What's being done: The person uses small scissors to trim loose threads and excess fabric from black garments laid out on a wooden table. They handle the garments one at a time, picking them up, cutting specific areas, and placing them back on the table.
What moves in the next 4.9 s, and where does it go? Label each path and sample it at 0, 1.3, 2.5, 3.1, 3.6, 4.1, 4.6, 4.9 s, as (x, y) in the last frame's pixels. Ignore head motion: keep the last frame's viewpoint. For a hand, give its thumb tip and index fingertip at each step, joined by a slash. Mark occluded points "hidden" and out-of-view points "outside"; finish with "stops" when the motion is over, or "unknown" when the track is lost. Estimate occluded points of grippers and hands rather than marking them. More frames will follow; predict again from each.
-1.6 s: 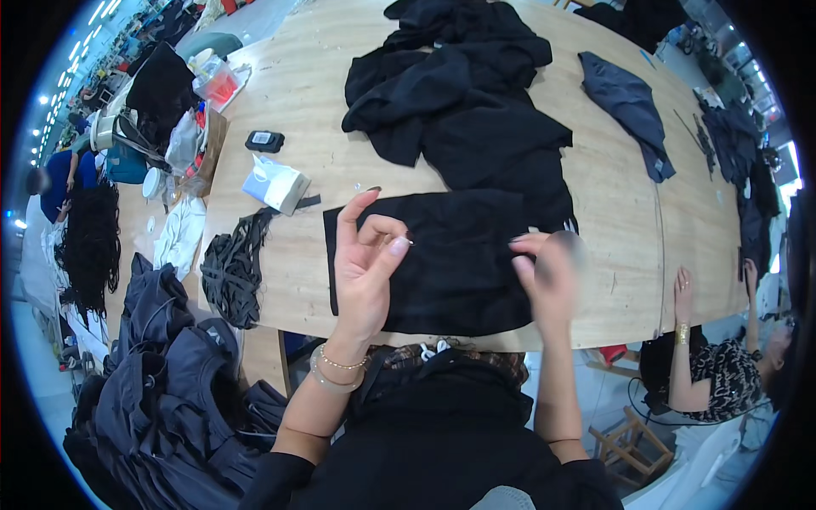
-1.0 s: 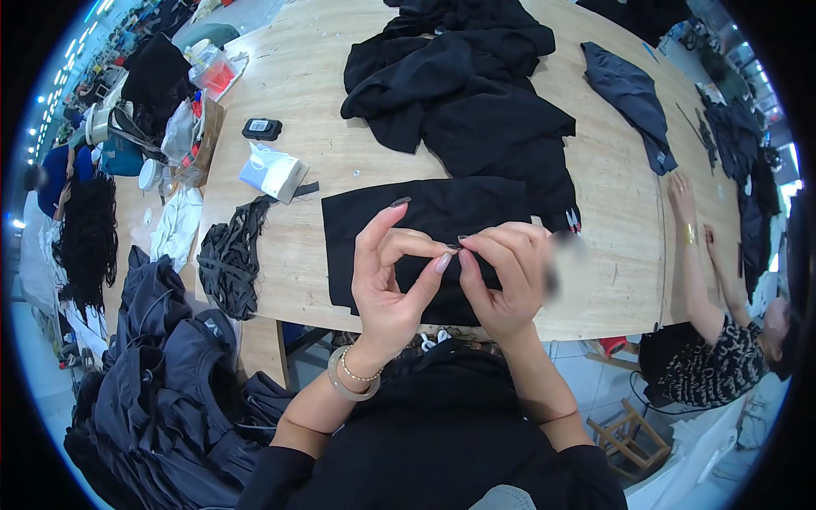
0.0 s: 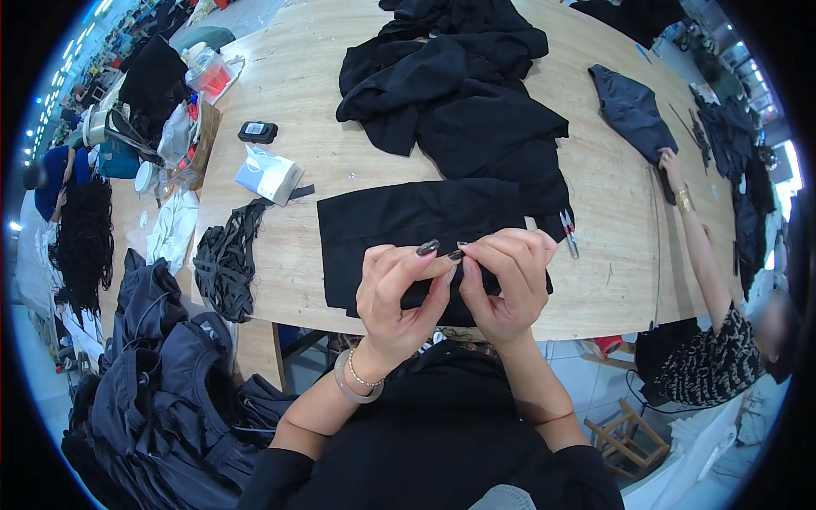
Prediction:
black shorts: (431, 229) (431, 229) (467, 244) (462, 246) (442, 245) stops
small red-handled thread snips: (569, 233) (603, 247) (524, 203) (520, 203) (522, 229) (526, 225) stops
left hand: (446, 269)/(429, 249) (485, 226)/(485, 216) (453, 180)/(451, 178) (477, 210)/(476, 206) (478, 252)/(482, 234) (487, 244)/(484, 235) (467, 230)/(466, 229) (479, 238)/(479, 232)
right hand: (462, 260)/(467, 246) (596, 242)/(595, 240) (498, 205)/(508, 215) (494, 203)/(502, 216) (499, 238)/(501, 237) (500, 232)/(500, 227) stops

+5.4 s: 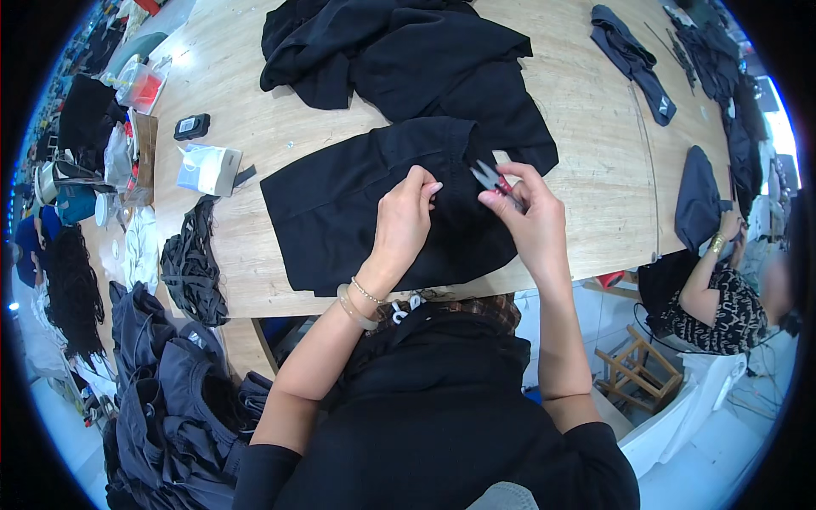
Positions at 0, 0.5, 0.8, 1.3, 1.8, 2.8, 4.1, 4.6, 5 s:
black shorts: (386, 208) (385, 208) (383, 209) (397, 213) (395, 211) (395, 211) (403, 193) (413, 215) (423, 205)
small red-handled thread snips: (498, 184) (464, 208) (463, 208) (428, 140) (459, 140) (465, 152) (500, 54) (429, 294) (422, 196)
left hand: (433, 181)/(430, 186) (440, 181)/(430, 184) (443, 184)/(433, 187) (395, 180)/(368, 149) (383, 210)/(335, 154) (375, 220)/(355, 179) (334, 195)/(331, 192) (336, 192)/(337, 176) (391, 246)/(375, 187)
right hand: (485, 193)/(504, 189) (452, 213)/(478, 216) (450, 211)/(476, 215) (438, 151)/(440, 155) (460, 145)/(459, 149) (463, 144)/(458, 147) (443, 65)/(449, 68) (408, 302)/(403, 292) (387, 207)/(393, 207)

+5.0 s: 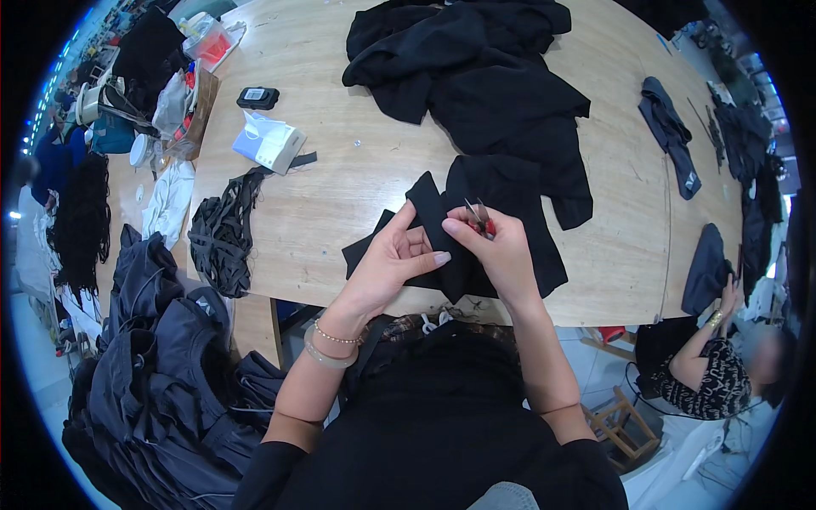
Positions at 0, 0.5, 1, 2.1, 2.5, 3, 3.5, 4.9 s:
black shorts: (478, 229) (465, 228) (463, 221) (461, 211) (462, 211) (456, 219) (450, 231) (429, 248)
small red-handled thread snips: (482, 221) (488, 260) (469, 234) (459, 233) (453, 231) (508, 194) (453, 196) (400, 208)
left hand: (447, 259)/(441, 203) (409, 218)/(409, 195) (440, 240)/(433, 209) (423, 214)/(413, 186) (423, 213)/(413, 187) (422, 220)/(412, 182) (409, 218)/(393, 188) (361, 210)/(363, 215)
right hand: (450, 223)/(453, 225) (452, 265)/(462, 260) (441, 232)/(443, 207) (447, 242)/(444, 246) (443, 241)/(440, 243) (479, 203)/(475, 186) (418, 203)/(421, 194) (387, 218)/(411, 205)

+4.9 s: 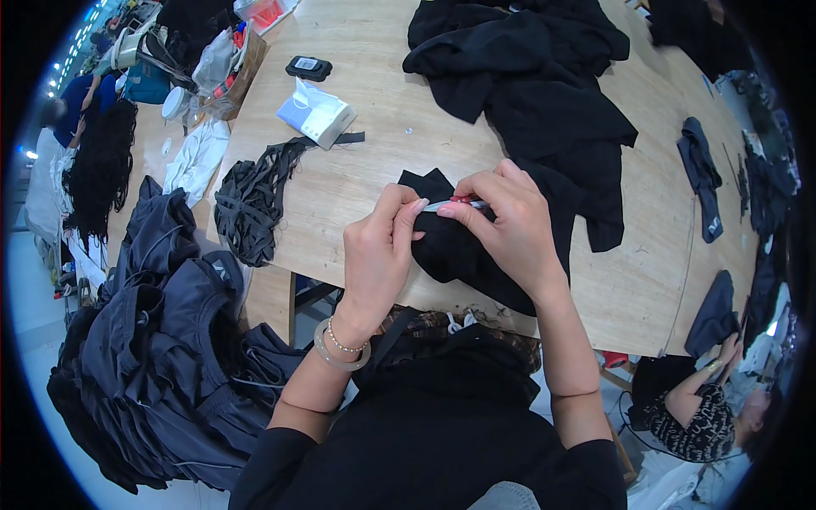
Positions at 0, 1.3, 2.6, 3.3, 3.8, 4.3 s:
black shorts: (474, 249) (509, 232) (497, 240) (490, 244) (491, 240) (488, 247)
small red-handled thread snips: (456, 204) (482, 210) (519, 181) (482, 174) (497, 159) (479, 184)
left hand: (416, 199)/(416, 205) (420, 189)/(428, 194) (452, 196)/(456, 173) (423, 181)/(424, 175) (433, 178)/(436, 176) (423, 174)/(425, 173)
right hand: (443, 212)/(468, 203) (468, 211)/(480, 199) (480, 187)/(484, 196) (454, 179)/(461, 172) (467, 169)/(472, 173) (447, 186)/(453, 173)

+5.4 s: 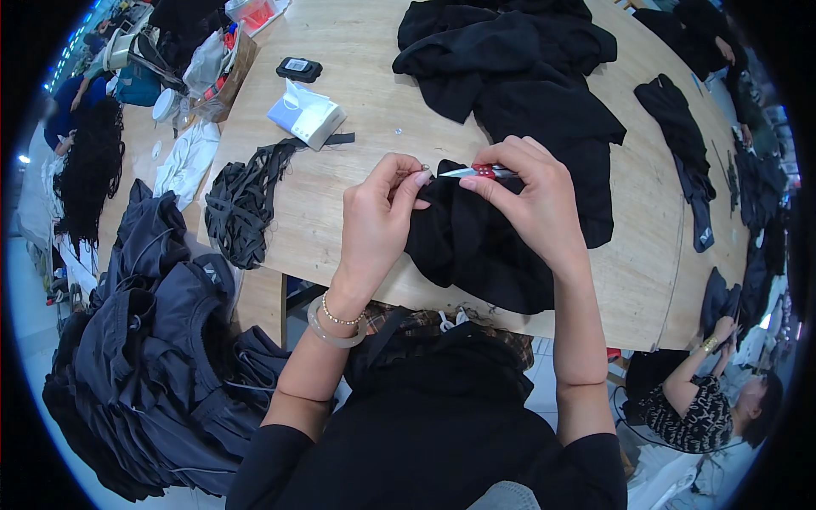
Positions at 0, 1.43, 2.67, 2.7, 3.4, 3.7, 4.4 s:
small red-handled thread snips: (479, 172) (472, 188) (478, 193) (478, 193) (475, 195) (476, 200) (481, 191)
left hand: (422, 173)/(422, 172) (427, 181)/(431, 181) (433, 179)/(433, 182) (434, 180)/(434, 183) (441, 187)/(438, 190) (436, 183)/(432, 190) (406, 171)/(419, 178)
right hand: (469, 183)/(485, 166) (468, 199)/(477, 181) (470, 203)/(491, 187) (468, 203)/(490, 188) (464, 209)/(481, 192) (468, 209)/(483, 194) (441, 192)/(445, 183)

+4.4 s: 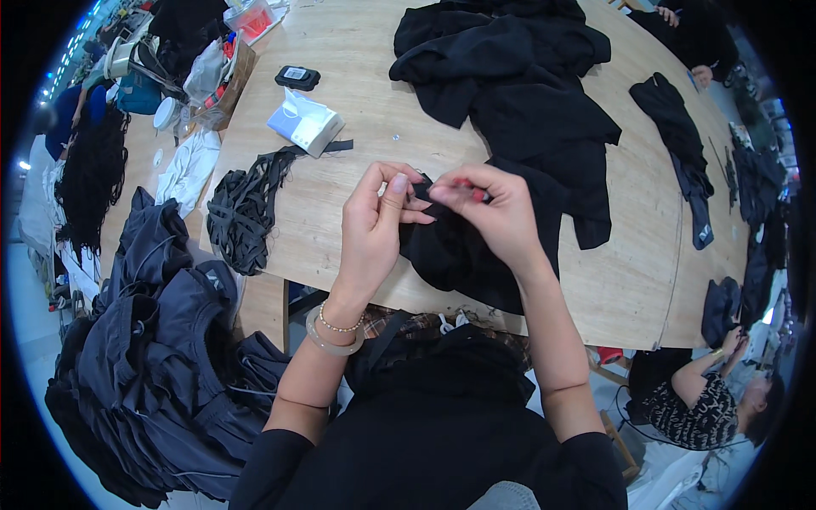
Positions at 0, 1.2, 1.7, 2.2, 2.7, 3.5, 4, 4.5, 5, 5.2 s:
black shorts: (474, 249) (476, 241) (476, 232) (476, 234) (472, 234) (478, 235) (472, 239) (471, 239) (464, 234) (464, 234)
small red-handled thread snips: (476, 194) (483, 166) (464, 226) (508, 206) (524, 200) (501, 186) (465, 192) (465, 192) (463, 183) (447, 214)
left hand: (402, 176)/(415, 183) (383, 182)/(366, 148) (420, 228)/(423, 210) (423, 215)/(424, 210) (402, 204)/(403, 192) (421, 189)/(424, 193) (430, 188)/(428, 190) (430, 188)/(428, 190) (343, 170)/(352, 173) (360, 186)/(363, 182)
right hand: (436, 196)/(440, 188) (464, 173)/(470, 180) (452, 231)/(465, 230) (487, 213)/(488, 217) (503, 208)/(504, 212) (495, 190)/(504, 187) (457, 198)/(475, 194) (458, 197)/(477, 194) (453, 194)/(464, 188) (439, 226)/(451, 213)

